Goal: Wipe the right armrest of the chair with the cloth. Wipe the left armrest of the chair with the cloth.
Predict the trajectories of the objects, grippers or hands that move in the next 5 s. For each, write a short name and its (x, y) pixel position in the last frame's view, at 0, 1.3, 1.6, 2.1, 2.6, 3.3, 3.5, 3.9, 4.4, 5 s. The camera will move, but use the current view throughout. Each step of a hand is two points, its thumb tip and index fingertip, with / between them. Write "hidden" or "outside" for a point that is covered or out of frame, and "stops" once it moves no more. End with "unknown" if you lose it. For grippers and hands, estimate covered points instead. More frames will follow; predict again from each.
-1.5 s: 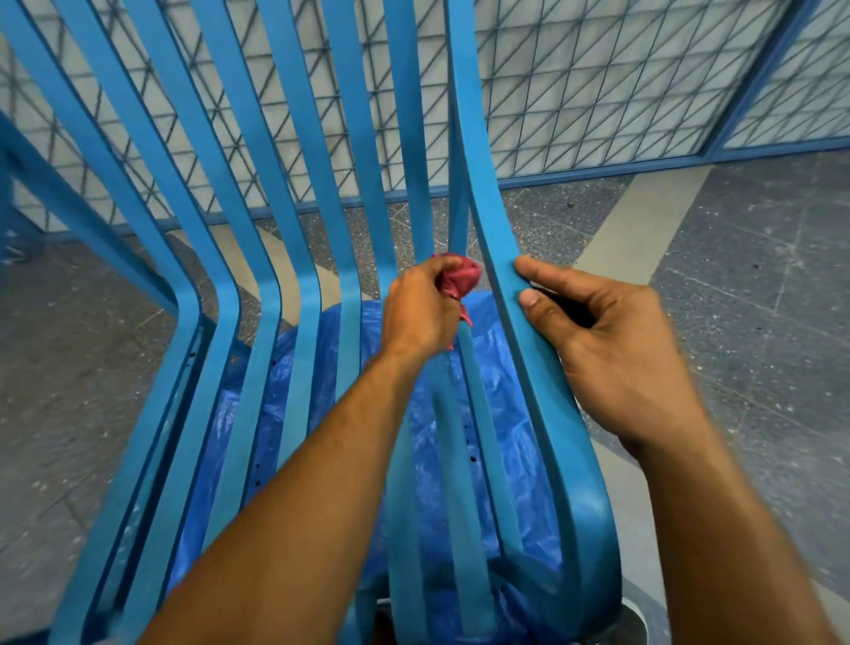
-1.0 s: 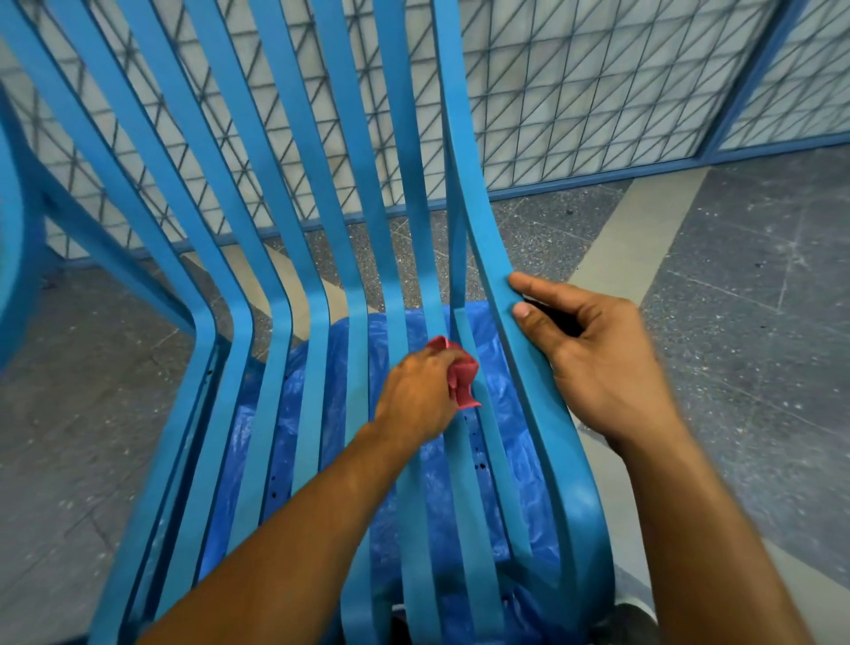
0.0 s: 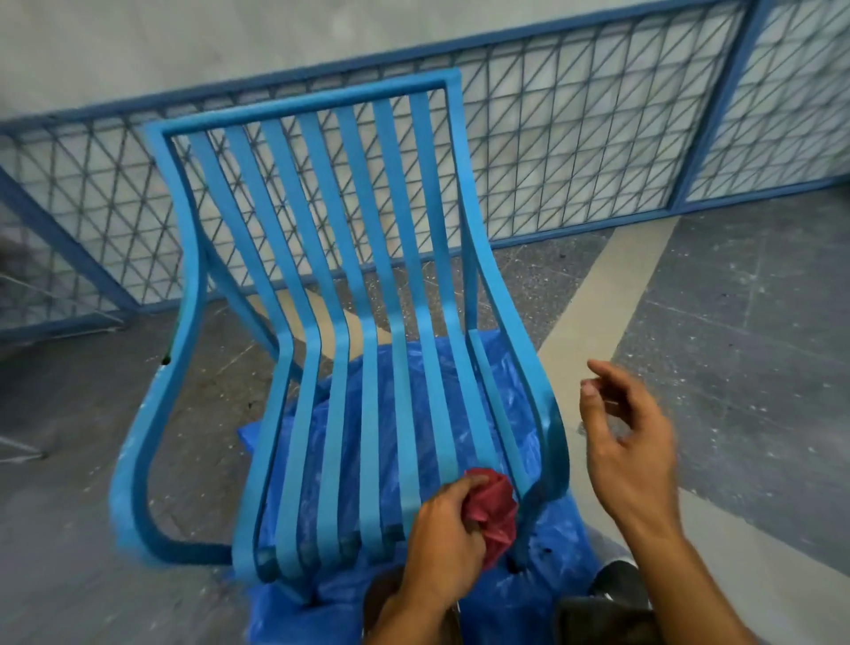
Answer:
red cloth: (491, 512) outside outside (41, 551) (114, 551) (173, 636) (231, 632) (278, 614) (297, 602) (267, 593)
left hand: (475, 520)/(495, 477) outside outside (43, 568)/(5, 528) (107, 582)/(82, 540) (158, 621)/(183, 632) (218, 615)/(238, 631) (271, 608)/(266, 611) (290, 603)/(291, 592) (264, 590)/(263, 572)
right hand: (586, 390)/(587, 365) outside outside (113, 502)/(129, 525) (145, 477)/(122, 527) (146, 487)/(123, 535) (171, 491)/(145, 550) (168, 485)/(144, 549) (179, 494)/(154, 545) (152, 500)/(146, 549)

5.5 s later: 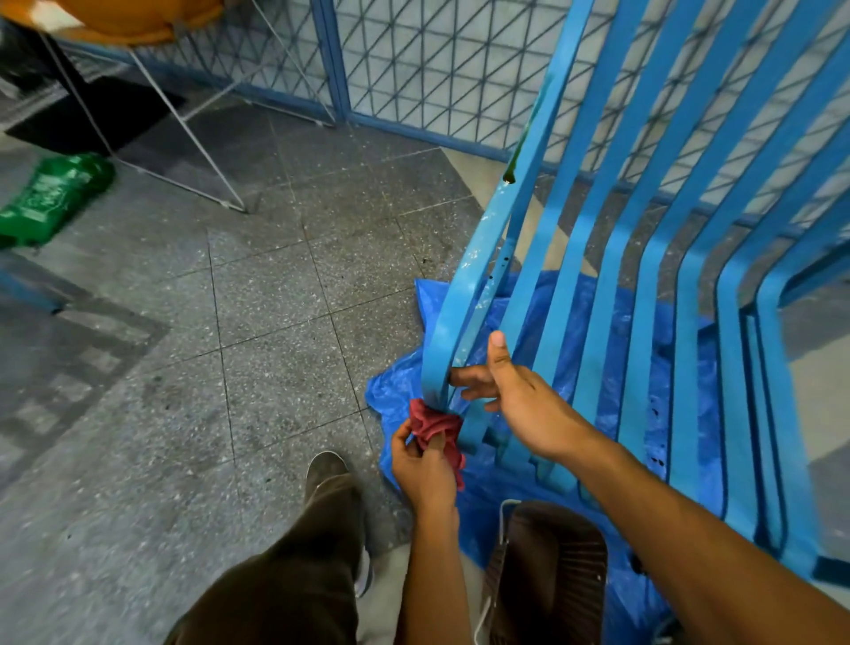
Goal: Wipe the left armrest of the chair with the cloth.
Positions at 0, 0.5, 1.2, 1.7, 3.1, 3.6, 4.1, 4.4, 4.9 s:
red cloth: (436, 432) (440, 420) (425, 366) (438, 327) (456, 305) (470, 267) (473, 217) (462, 242) (455, 257)
left hand: (446, 433)/(426, 419) (445, 417)/(419, 404) (445, 375)/(415, 343) (437, 376)/(445, 309) (426, 267)/(440, 251) (431, 279)/(451, 279) (451, 299)/(457, 281) (456, 301)/(460, 281) (446, 293)/(462, 280)
right hand: (499, 328)/(439, 376) (499, 331)/(441, 375) (558, 281)/(463, 318) (568, 273)/(475, 305) (472, 278)/(459, 233) (501, 258)/(483, 212) (484, 231)/(473, 191) (481, 251)/(460, 209) (467, 276)/(446, 234)

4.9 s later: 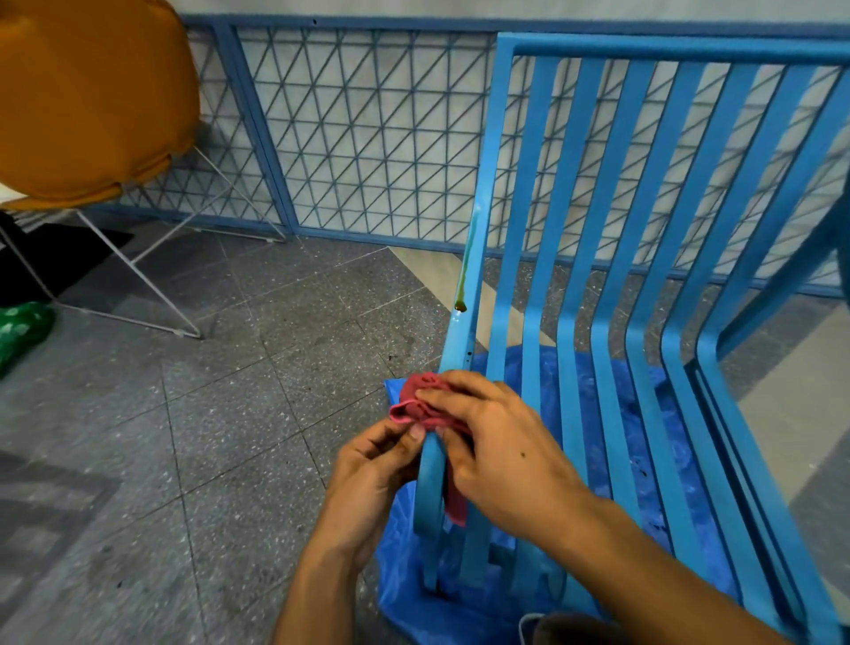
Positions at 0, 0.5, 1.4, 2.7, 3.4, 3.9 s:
red cloth: (426, 406) (417, 503) (520, 350) (451, 329) (487, 440) (535, 304)
left hand: (423, 437)/(436, 420) (388, 453)/(430, 413) (470, 370)/(454, 345) (428, 358)/(434, 370) (426, 327)/(442, 340) (473, 306)/(464, 283)
right hand: (441, 424)/(414, 383) (462, 559)/(413, 515) (539, 362)/(519, 320) (486, 329)/(443, 308) (525, 413)/(472, 420) (558, 310)/(530, 282)

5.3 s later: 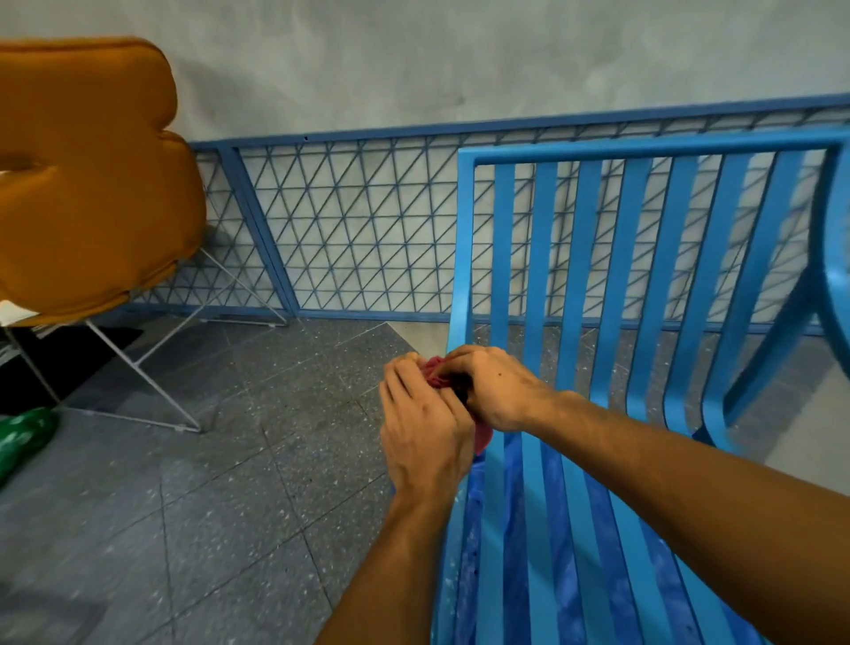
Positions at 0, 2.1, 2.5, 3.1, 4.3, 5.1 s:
red cloth: (445, 379) hidden (405, 633) (478, 574) outside (465, 559)
left hand: (437, 387)/(426, 363) (414, 517)/(421, 496) (414, 516)/(422, 495) (387, 512)/(399, 497) (389, 510)/(408, 501) (405, 509)/(422, 501)

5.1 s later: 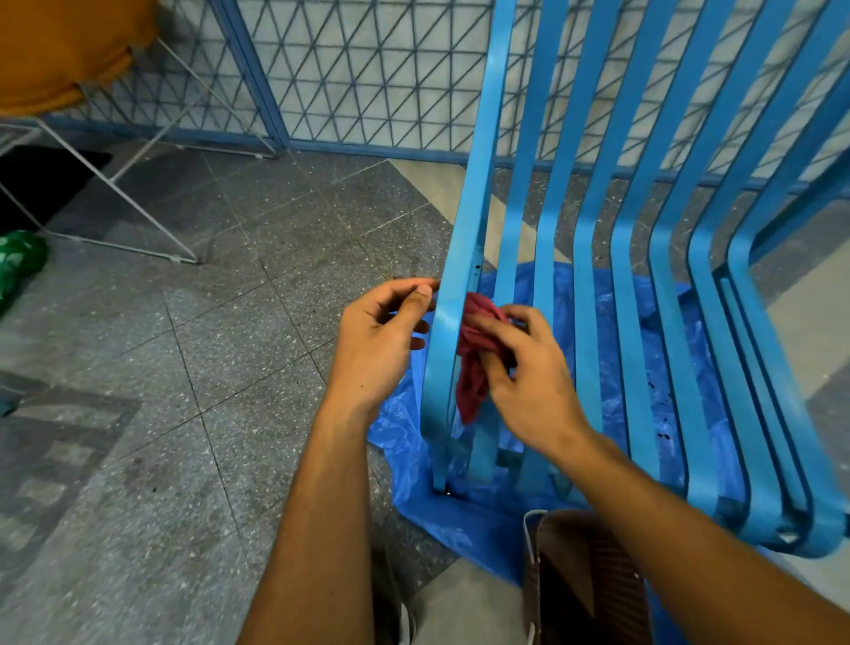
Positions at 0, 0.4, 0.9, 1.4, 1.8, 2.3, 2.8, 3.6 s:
red cloth: (478, 346) (456, 337) (437, 328) (422, 322) (435, 321) (452, 319) (468, 318) (469, 307)
left hand: (424, 292)/(442, 286) (417, 288)/(434, 283) (430, 288)/(449, 286) (437, 266)/(440, 236) (474, 270)/(472, 224) (471, 271)/(476, 218) (479, 268)/(474, 217) (488, 261)/(480, 213)

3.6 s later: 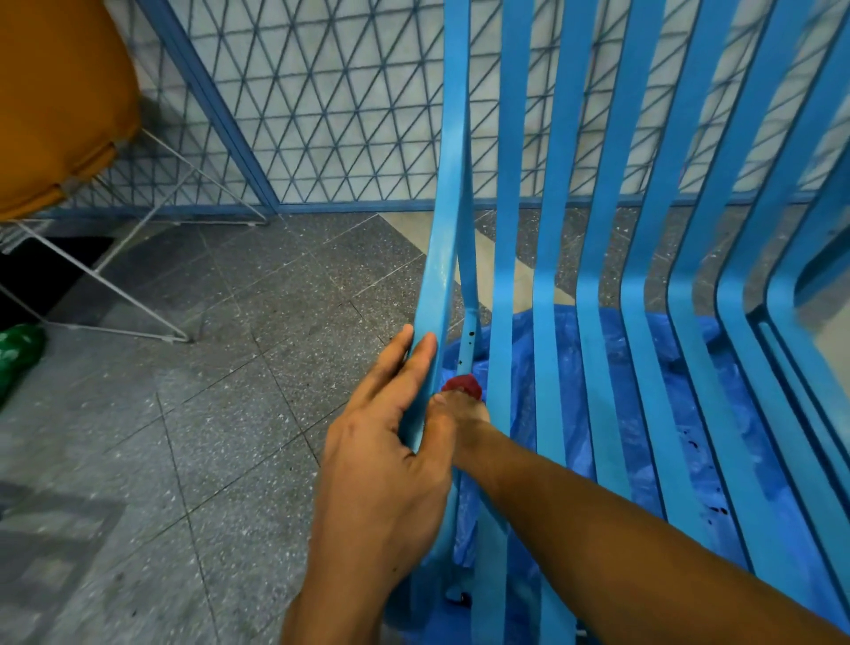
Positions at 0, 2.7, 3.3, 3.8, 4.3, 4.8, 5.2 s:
red cloth: (462, 388) (471, 335) (454, 403) (444, 459) (433, 523) (430, 508) (489, 425)
left hand: (451, 392)/(437, 325) (468, 232)/(447, 143) (464, 235)/(444, 147) (464, 240)/(445, 145) stops
right hand: (436, 420)/(438, 417) (431, 372)/(426, 348) (442, 446)/(440, 423) unknown

